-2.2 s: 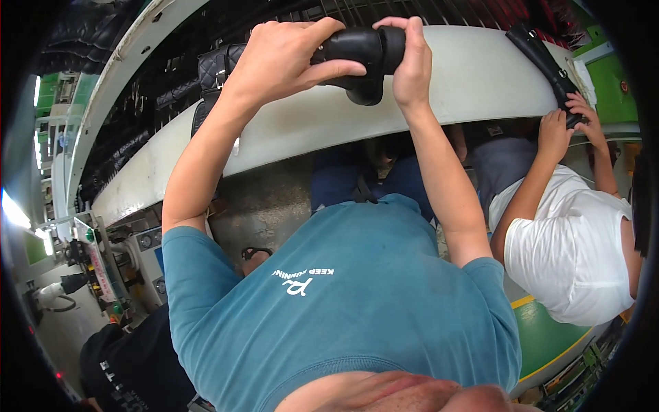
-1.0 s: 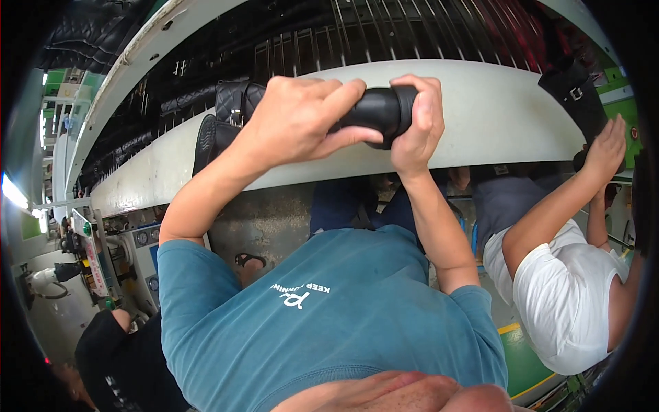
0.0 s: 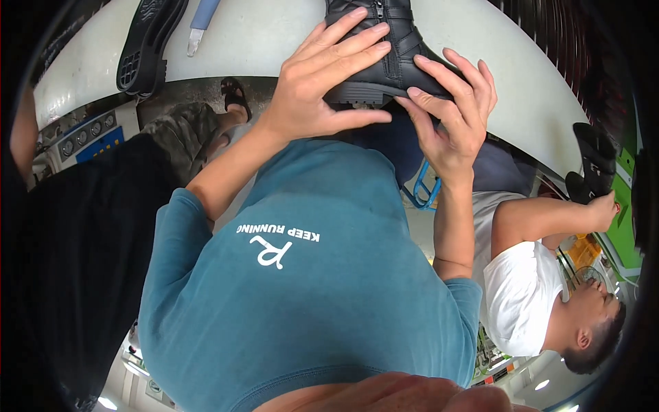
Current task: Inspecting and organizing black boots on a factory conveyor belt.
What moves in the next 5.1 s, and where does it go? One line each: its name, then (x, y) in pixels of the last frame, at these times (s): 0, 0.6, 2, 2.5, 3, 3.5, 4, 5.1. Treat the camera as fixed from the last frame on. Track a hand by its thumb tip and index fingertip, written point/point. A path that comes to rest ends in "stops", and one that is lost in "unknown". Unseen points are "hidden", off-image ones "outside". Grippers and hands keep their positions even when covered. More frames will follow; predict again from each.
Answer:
black quilted boot with buckles: (379, 41) (381, 34) (453, 24) (490, 60) hidden hidden hidden hidden
left hand: (389, 76)/(399, 64) (383, 98)/(385, 52) (411, 79)/(410, 52) (369, 76)/(377, 45) (361, 29)/(355, 28) (359, 28)/(356, 28) (358, 29)/(355, 28) (448, 243)/(487, 223)
right hand: (399, 98)/(414, 97) (398, 96)/(431, 36) (425, 98)/(475, 45) (468, 100)/(496, 60) unknown

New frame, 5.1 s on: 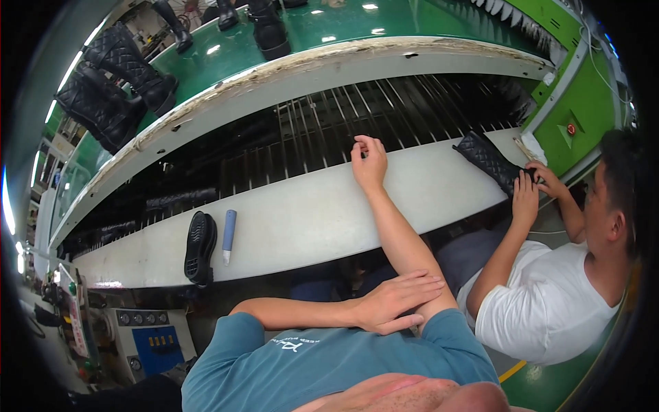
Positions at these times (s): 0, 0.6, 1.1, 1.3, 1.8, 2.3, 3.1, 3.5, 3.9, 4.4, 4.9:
left hand: (419, 320)/(440, 285) (418, 313)/(441, 291) (413, 333)/(436, 311) (353, 358)/(407, 329) (275, 370)/(328, 380) (276, 382)/(376, 400) (185, 355)/(357, 393) (207, 343)/(317, 347) (214, 329)/(277, 278) (214, 338)/(241, 274) (190, 353)/(210, 310)
right hand: (356, 145)/(357, 138) (356, 149)/(356, 145) (352, 151)/(352, 148) (353, 151)/(353, 149) (353, 151)/(353, 150) (353, 151)/(353, 149) (360, 151)/(361, 148) (362, 153)/(362, 150) (367, 149)/(368, 146) stops

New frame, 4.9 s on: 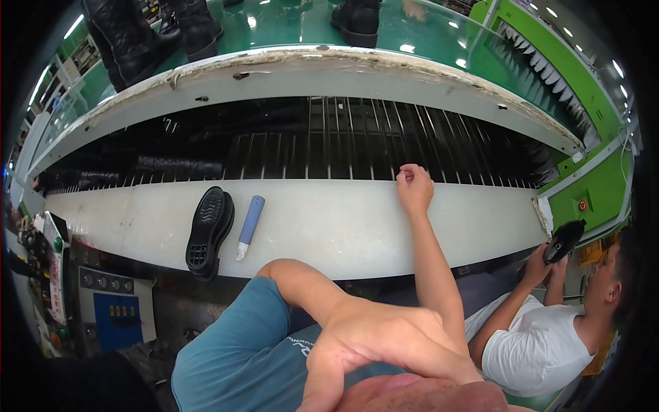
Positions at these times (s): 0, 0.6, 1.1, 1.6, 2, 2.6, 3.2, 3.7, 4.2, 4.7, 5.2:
left hand: (282, 410)/(402, 356) (275, 401)/(502, 388) (289, 402)/outside (286, 396)/outside outside outside/(495, 399) (303, 125)/(311, 181) (317, 76)/(376, 117) (368, 104)/(384, 151) (459, 227)/(469, 177) (429, 219)/(417, 205)
right hand: (404, 174)/(405, 172) (404, 174)/(405, 172) (406, 175)/(407, 172) (409, 176)/(409, 173) (410, 178)/(411, 175) (405, 174)/(406, 171) (486, 168)/(490, 159) (492, 159)/(491, 149) (483, 151)/(480, 145) (454, 172)/(446, 167) (452, 203)/(432, 222)

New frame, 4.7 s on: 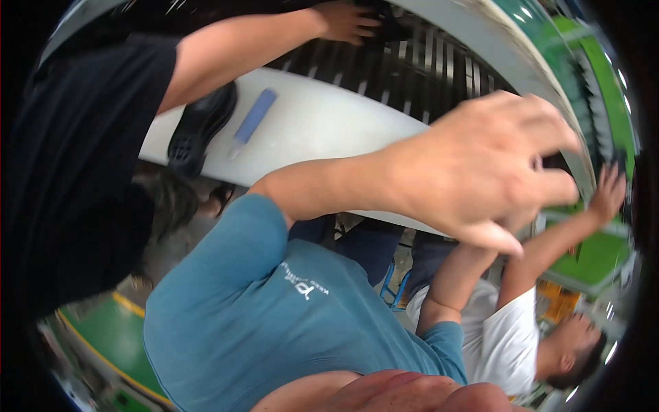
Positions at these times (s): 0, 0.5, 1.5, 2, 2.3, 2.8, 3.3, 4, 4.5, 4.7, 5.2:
black quilted boot with buckles: hidden (522, 180) (478, 178) (461, 177) (445, 168) (465, 193) (482, 196) (482, 196) (447, 272) (425, 275) (405, 257)
black rubber boot sole: hidden hidden hidden hidden hidden (581, 108) (574, 126) (477, 113) (369, 154) stops
left hand: (516, 233)/(557, 195) (485, 203)/(484, 185) (472, 191)/(470, 175) (452, 116)/(471, 157) (433, 162)/(443, 155) (452, 153)/(451, 169) (455, 126)/(455, 68) (458, 82)/(448, 70) (362, 118)/(345, 84) (419, 165)/(418, 115) (430, 176)/(440, 129)
right hand: (514, 158)/(507, 148) (509, 196)/(479, 202) (435, 190)/(416, 203) (465, 180)/(454, 180) (575, 133)/(571, 131) (586, 111)/(596, 122) (560, 154)/(572, 163) (525, 159)/(518, 116) (439, 231)/(418, 240) (382, 252)/(391, 259) (419, 216)/(441, 182)

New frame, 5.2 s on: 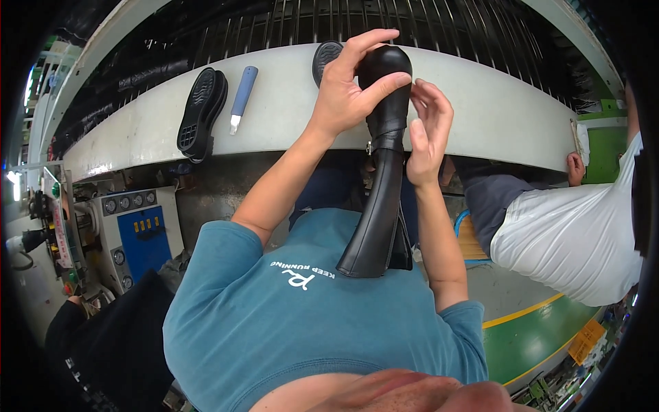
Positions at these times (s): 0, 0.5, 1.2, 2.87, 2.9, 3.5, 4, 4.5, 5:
black quilted boot with buckles: (385, 160) (389, 158) (389, 155) (380, 205) (381, 205) (390, 204) (382, 203) (373, 211) (373, 223)
black rubber boot sole: (324, 68) (324, 68) (324, 68) (362, 64) (363, 65) (367, 65) (361, 72) (359, 82) (354, 92)
left hand: (405, 82)/(390, 33) (407, 87)/(396, 48) (396, 70)/(381, 38) (389, 105)/(376, 48) (389, 105)/(377, 48) (389, 103)/(380, 57) (384, 109)/(377, 60) (382, 117)/(375, 69) (365, 124)/(358, 81)
right hand: (408, 124)/(424, 87) (404, 77)/(415, 53) (403, 88)/(392, 74) (413, 126)/(362, 124) (410, 126)/(364, 126) (405, 126)/(367, 132) (407, 132)/(363, 128) (406, 140)/(362, 136) (397, 151)/(366, 137)

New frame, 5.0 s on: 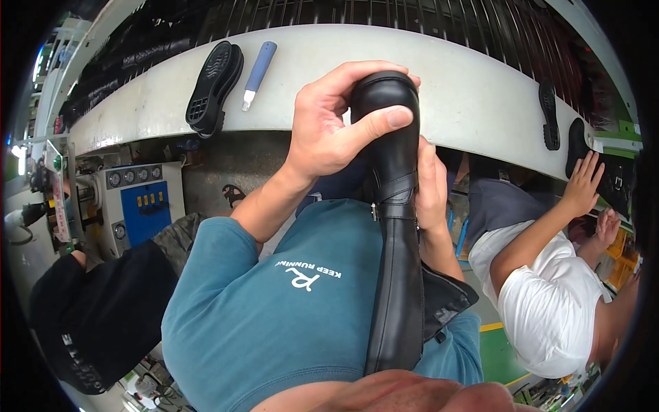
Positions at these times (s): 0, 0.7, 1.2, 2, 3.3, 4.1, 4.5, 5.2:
black quilted boot with buckles: (399, 221) (409, 226) (415, 223) (411, 85) (415, 86) (423, 83) (417, 81) (403, 57)
black rubber boot sole: (385, 76) (394, 114) (395, 119) (398, 137) (399, 129) (415, 134) (405, 129) (471, 148)
left hand: (396, 112)/(391, 66) (373, 160)/(374, 83) (368, 146)/(375, 103) (377, 147)/(376, 115) (404, 146)/(403, 116) (394, 134)/(395, 111) (386, 135)/(388, 96) (422, 123)/(473, 78)
right hand: (423, 145)/(390, 127) (420, 173)/(432, 148) (431, 170)/(433, 137) (446, 103)/(450, 87) (414, 137)/(421, 124) unknown

